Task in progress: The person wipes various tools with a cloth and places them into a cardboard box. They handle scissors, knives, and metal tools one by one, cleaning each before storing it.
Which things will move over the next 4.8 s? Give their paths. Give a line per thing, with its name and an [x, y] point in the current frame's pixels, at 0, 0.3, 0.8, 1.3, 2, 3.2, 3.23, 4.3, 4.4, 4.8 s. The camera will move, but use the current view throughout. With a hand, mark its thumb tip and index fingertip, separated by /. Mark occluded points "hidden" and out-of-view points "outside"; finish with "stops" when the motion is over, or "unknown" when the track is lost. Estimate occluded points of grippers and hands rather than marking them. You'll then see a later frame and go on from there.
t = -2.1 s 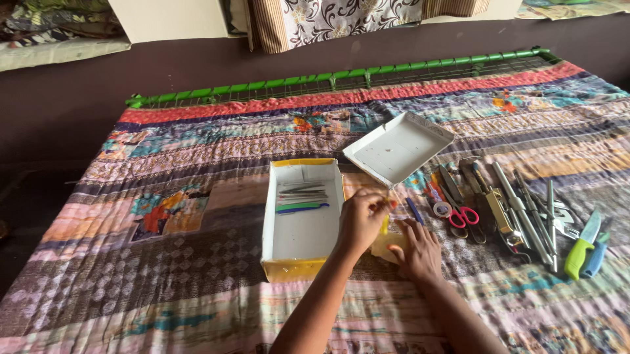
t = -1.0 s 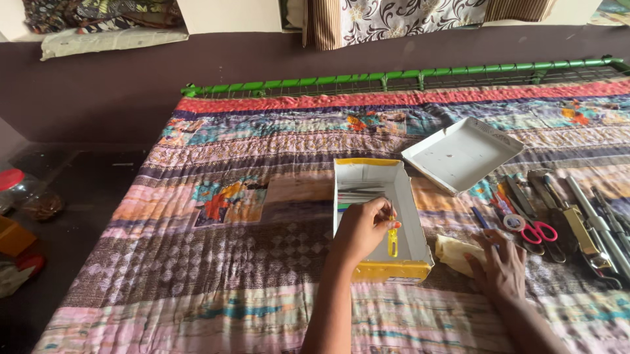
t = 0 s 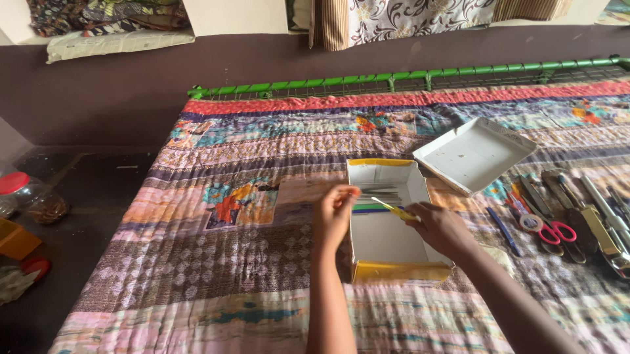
yellow-handled screwdriver: [397, 210] [375, 214] [373, 216] [366, 216] [379, 214] stops
cream wiping cloth: [497, 259] [497, 259] [497, 259] [497, 259] [476, 244] hidden hidden [562, 229] [564, 226] [499, 226]
clear-handled tester screwdriver: [518, 207] [518, 207] [518, 207] [518, 207] [518, 207] hidden hidden [526, 202] [521, 209] [492, 212]
left hand: [356, 194]/[357, 195] [313, 201]/[320, 200] [321, 198]/[327, 200] [321, 198]/[327, 199] [326, 199]/[334, 198] [569, 207]/[557, 210] [566, 206]/[554, 210] [524, 212]/[526, 200] [519, 217]/[520, 205] [498, 226]/[492, 214]
right hand: [408, 222]/[407, 211] [396, 211]/[393, 210] [392, 212]/[392, 213] [385, 213]/[385, 212] [468, 263]/[471, 241] [503, 245]/[510, 235] [505, 243]/[512, 234] [565, 226]/[567, 230] [571, 224]/[571, 222] [507, 227]/[490, 222]

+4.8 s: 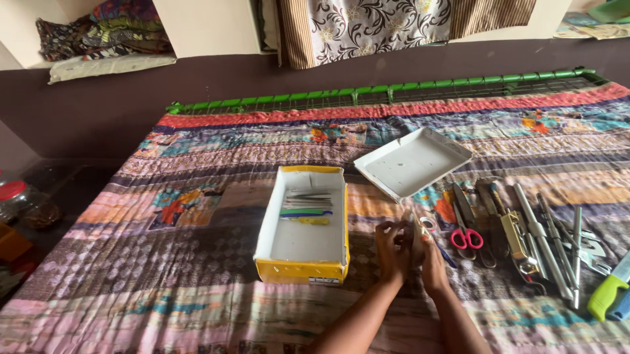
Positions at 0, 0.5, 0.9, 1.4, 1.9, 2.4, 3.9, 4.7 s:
cream wiping cloth: [417, 236] [426, 237] [434, 238] [425, 234] [420, 243] [427, 229] [463, 229] [407, 229]
clear-handled tester screwdriver: [407, 221] [407, 223] [437, 220] [427, 219] [416, 224] [420, 228] [426, 237] [407, 216]
left hand: [411, 236]/[406, 224] [403, 228]/[405, 220] [426, 237]/[431, 228] [413, 238]/[416, 220] [404, 233]/[410, 228] [412, 232]/[419, 244] [417, 235]/[418, 250] [395, 223]/[406, 223]
right hand: [428, 237]/[418, 233] [409, 254]/[408, 238] [434, 241]/[433, 235] [423, 243]/[429, 231] [417, 251]/[420, 233] [426, 244]/[422, 227] [455, 240]/[457, 234] [409, 251]/[403, 230]

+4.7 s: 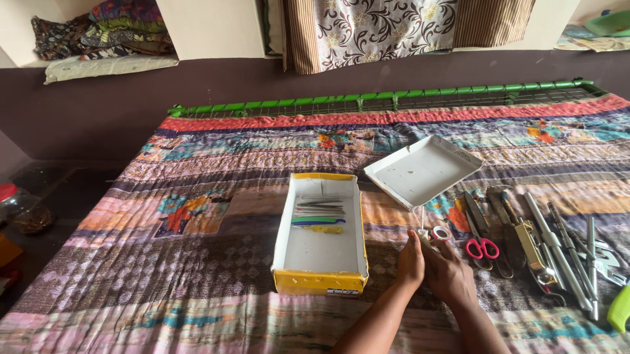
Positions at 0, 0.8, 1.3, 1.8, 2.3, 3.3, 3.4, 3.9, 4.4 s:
cream wiping cloth: [424, 238] [444, 239] [477, 244] [436, 250] [443, 241] [439, 255] [445, 261] [435, 265] [426, 275]
clear-handled tester screwdriver: [422, 224] [440, 234] [442, 241] hidden hidden [434, 230] [434, 230] [426, 233] [404, 224]
left hand: [410, 232]/[419, 231] [427, 243]/[432, 257] [434, 241]/[434, 259] [432, 239]/[431, 234] [442, 243]/[443, 235] [438, 234]/[432, 237] [442, 237]/[443, 240] [429, 227]/[430, 231] [394, 206]/[400, 208]
right hand: [427, 261]/[421, 239] [441, 255]/[439, 234] [481, 245]/[480, 233] [451, 249]/[440, 243] [442, 257]/[441, 243] [434, 258]/[439, 250] [449, 251]/[440, 245] [435, 253]/[431, 260] [424, 258]/[435, 269]

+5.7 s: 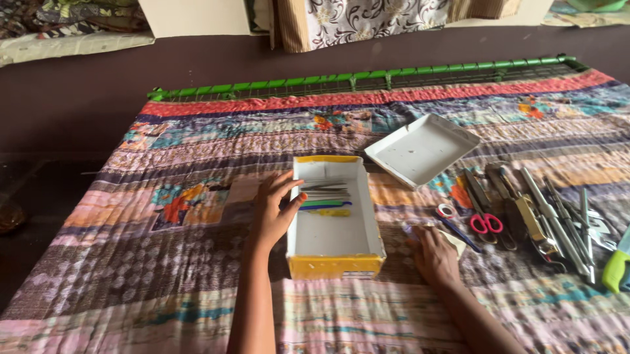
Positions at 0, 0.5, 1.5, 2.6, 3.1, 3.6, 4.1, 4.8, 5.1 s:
cream wiping cloth: [451, 244] [451, 244] [451, 244] [451, 244] [447, 224] [440, 231] [488, 256] [482, 262] [485, 261]
clear-handled tester screwdriver: [408, 230] [420, 229] hidden [334, 215] stops
blue pen: [460, 234] [460, 234] [460, 234] [460, 234] [460, 234] [460, 234] [460, 234] [442, 246] [428, 224]
left hand: [305, 198]/[299, 183] [270, 202]/[291, 200] [275, 200]/[288, 193] [269, 198]/[288, 190] [256, 202]/[276, 192] [304, 191]/[296, 184] [440, 260]/[450, 269] [420, 255]/[427, 247] [420, 241]/[416, 241]
right hand: [419, 247]/[417, 230] [417, 238]/[422, 225] [334, 220]/[331, 215] [370, 192]/[373, 183] [437, 241]/[438, 229] [441, 227]/[456, 211] [481, 226]/[482, 225] [460, 235]/[455, 229] [469, 235]/[473, 226]

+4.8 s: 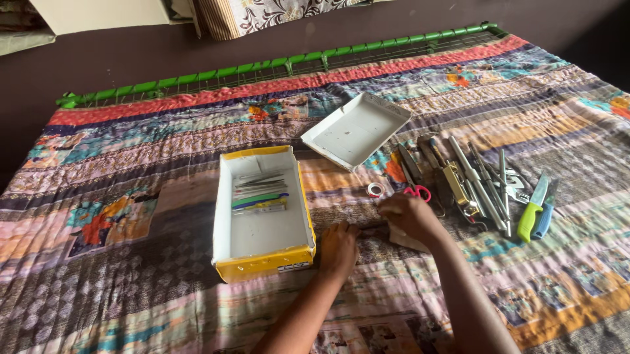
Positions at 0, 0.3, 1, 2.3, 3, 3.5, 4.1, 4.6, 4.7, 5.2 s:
cream wiping cloth: [406, 236] [410, 234] [372, 200] [373, 207] [403, 192] [346, 213] [346, 203] [329, 207] [336, 205] [346, 199]
blue pen: [370, 226] [355, 207] [358, 205] [360, 203] [347, 204] [341, 206] [327, 205] [330, 207] [325, 206] [315, 196]
left hand: [351, 239]/[356, 229] [348, 225]/[346, 226] [350, 223]/[355, 214] [359, 226]/[356, 200] [334, 209]/[329, 208] [352, 210]/[343, 201] [311, 197]/[326, 195] [327, 203]/[338, 202] [317, 199]/[330, 199] [298, 187]/[305, 185]
right hand: [385, 214]/[380, 208] [394, 212]/[399, 202] [372, 204]/[364, 189] [375, 206]/[372, 193] [395, 189]/[394, 182] [351, 221]/[353, 200] [358, 214]/[350, 202] [347, 220]/[338, 208] [351, 216]/[341, 204] [360, 214]/[348, 202]

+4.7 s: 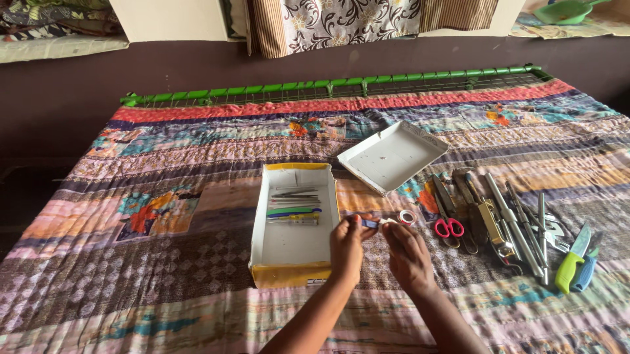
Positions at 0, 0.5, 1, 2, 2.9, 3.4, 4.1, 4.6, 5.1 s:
cream wiping cloth: [388, 225] [392, 220] [363, 251] [311, 236] [311, 236] [311, 236] [369, 244] [467, 229] [467, 225]
blue pen: [370, 224] [361, 214] [340, 221] [275, 186] [282, 205] [278, 199] hidden hidden hidden
left hand: [358, 216]/[370, 219] [342, 203]/[348, 202] [347, 206]/[352, 205] [249, 185]/[248, 174] [239, 186]/[250, 184] [251, 186]/[260, 184] [357, 213]/[356, 206] [412, 269]/[413, 254] [399, 220]/[399, 201]
right hand: [391, 238]/[384, 225] [398, 237]/[388, 223] [377, 260]/[384, 231] [304, 197]/[304, 189] [310, 202]/[308, 202] [343, 195]/[337, 189] [384, 261]/[385, 241] [444, 230]/[458, 215] [421, 233]/[433, 219]

